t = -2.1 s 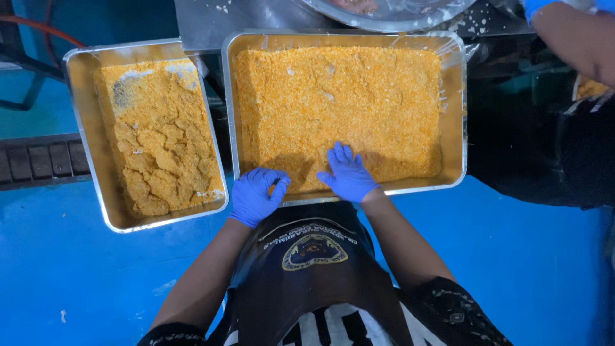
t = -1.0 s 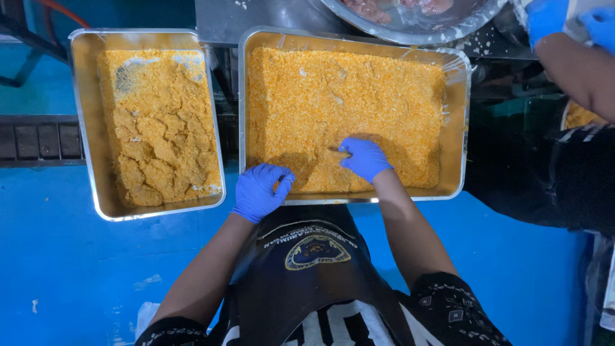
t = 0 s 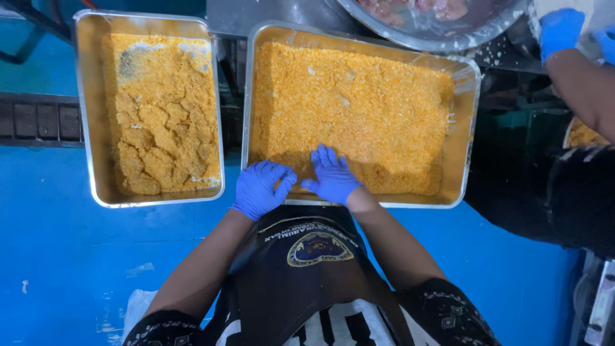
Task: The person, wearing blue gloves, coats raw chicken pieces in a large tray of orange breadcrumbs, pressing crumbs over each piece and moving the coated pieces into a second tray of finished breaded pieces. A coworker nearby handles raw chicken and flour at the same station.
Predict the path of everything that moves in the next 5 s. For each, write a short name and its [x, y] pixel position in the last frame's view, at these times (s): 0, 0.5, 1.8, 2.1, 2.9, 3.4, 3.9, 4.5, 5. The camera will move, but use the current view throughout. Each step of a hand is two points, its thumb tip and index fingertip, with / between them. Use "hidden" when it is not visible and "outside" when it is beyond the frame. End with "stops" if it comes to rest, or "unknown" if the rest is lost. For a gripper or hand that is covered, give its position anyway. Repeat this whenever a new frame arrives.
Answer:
breaded chicken piece: hidden hidden hidden hidden hidden [405, 121] [431, 113] [335, 151] [337, 151]
right hand: [303, 184]/[313, 154] [326, 159]/[341, 144] [299, 118]/[302, 118] [420, 136]/[430, 129] [415, 101]/[399, 109] [405, 125]/[410, 123] [416, 122]/[425, 112] [338, 178]/[357, 156] [356, 156]/[373, 131]

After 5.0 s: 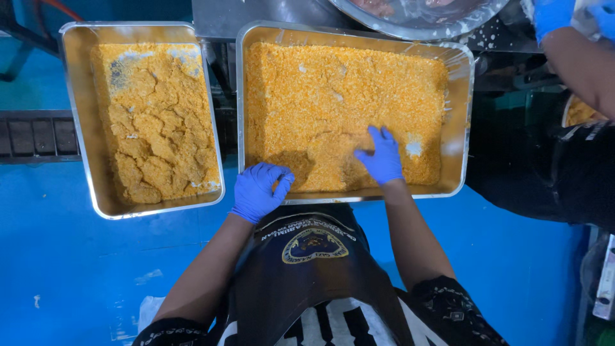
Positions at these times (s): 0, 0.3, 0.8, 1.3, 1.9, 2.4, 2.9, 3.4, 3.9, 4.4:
breaded chicken piece: [333, 148] [333, 148] [336, 147] [339, 151] [322, 153] [328, 150] [327, 148] [330, 142] [326, 145] [371, 129]
right hand: [355, 152]/[370, 125] [357, 167]/[362, 147] [348, 147]/[347, 132] [322, 160]/[350, 131] [290, 185]/[302, 146] [311, 165]/[343, 131] [296, 172]/[323, 130] [316, 159]/[328, 118] [326, 150]/[332, 139] [395, 131]/[399, 126]

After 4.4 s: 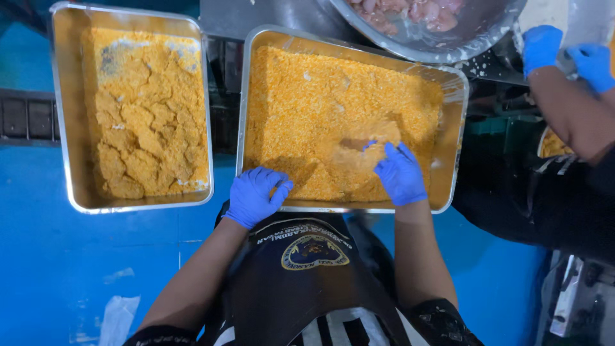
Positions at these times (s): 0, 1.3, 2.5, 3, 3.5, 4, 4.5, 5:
breaded chicken piece: [367, 142] [144, 30] hidden hidden hidden hidden hidden hidden
large steel tray of breadcrumbs: [350, 123] [341, 127] [352, 129] [351, 129] [360, 132] [361, 132] [362, 134] [356, 131]
left hand: [289, 186]/[283, 182] [300, 173]/[289, 174] [291, 190]/[285, 185] [287, 189]/[283, 186] [289, 184]/[285, 181] [291, 184]/[286, 180] [289, 183]/[285, 180] [283, 175]/[279, 173]
right hand: [391, 146]/[394, 142] [135, 20]/[127, 10] [404, 95]/[401, 110] [353, 134]/[356, 138] [351, 105]/[367, 105] [376, 105]/[363, 116] [380, 97]/[363, 90] [394, 132]/[401, 120]

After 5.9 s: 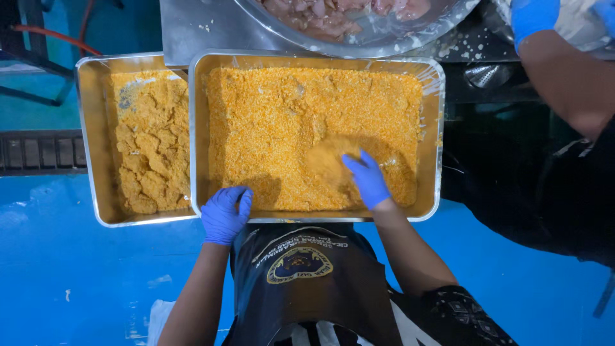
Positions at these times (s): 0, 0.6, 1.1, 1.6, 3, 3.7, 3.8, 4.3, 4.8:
breaded chicken piece: [332, 157] [321, 142] [317, 146] [322, 143] [357, 135] [333, 155] [333, 155] [327, 152] [343, 148]
large steel tray of breadcrumbs: [316, 136] [315, 136] [316, 138] [315, 137] [303, 132] [307, 132] [310, 132] stops
right hand: [346, 159]/[348, 151] [292, 163]/[309, 122] [290, 199]/[284, 184] [307, 147]/[323, 118] [357, 144]/[357, 128] [352, 139]/[371, 114] [330, 149]/[355, 120] [304, 168]/[317, 135] [345, 155]/[352, 139]

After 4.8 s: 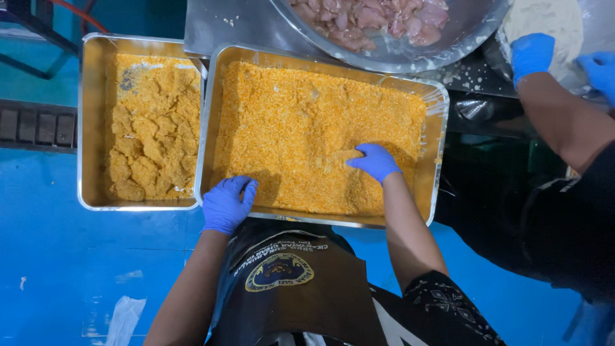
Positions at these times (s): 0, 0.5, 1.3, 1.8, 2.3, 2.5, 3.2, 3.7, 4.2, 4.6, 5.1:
breaded chicken piece: [344, 157] [357, 138] [75, 117] hidden hidden hidden hidden hidden hidden hidden hidden
breaded chicken piece: hidden hidden hidden hidden hidden [376, 122] [326, 161] [327, 170] [328, 159] [315, 160] [328, 156]
large steel tray of breadcrumbs: [321, 138] [317, 137] [296, 127] [314, 131] [318, 142] [319, 142] [321, 137] stops
left hand: [255, 183]/[249, 183] [268, 198]/[264, 192] [269, 192]/[268, 183] [258, 187]/[254, 180] [251, 187]/[248, 184] stops
right hand: [346, 163]/[354, 149] [354, 142]/[361, 126] [99, 94]/[114, 78] [380, 125]/[390, 119] [404, 94]/[387, 96] [397, 96]/[380, 92] [340, 182]/[352, 156] [346, 171]/[346, 160] [302, 178]/[320, 141] [286, 186]/[306, 146] [320, 159]/[333, 134]

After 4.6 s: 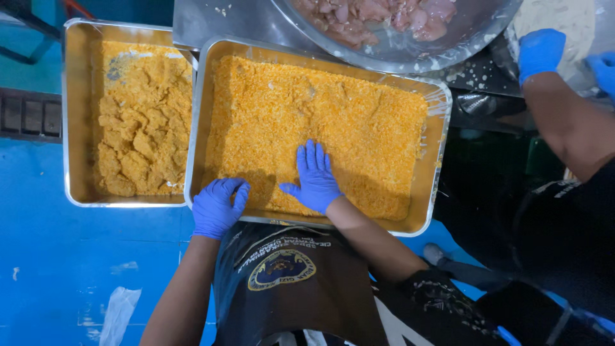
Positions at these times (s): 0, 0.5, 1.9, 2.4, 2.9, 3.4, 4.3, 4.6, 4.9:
breaded chicken piece: [312, 161] [326, 156] [331, 151] [311, 158] [321, 148] [322, 144] [325, 138] [181, 104] [63, 80]
large steel tray of breadcrumbs: [316, 137] [317, 137] [314, 136] [315, 136] [316, 137] [312, 134] [302, 132] [295, 136] [293, 130]
right hand: [281, 188]/[303, 147] [317, 161]/[331, 133] [349, 157]/[355, 136] [276, 183]/[302, 139] [316, 151]/[330, 127] [316, 157]/[325, 145] [330, 147]/[330, 135] [184, 99]/[183, 87] [106, 79]/[112, 69]

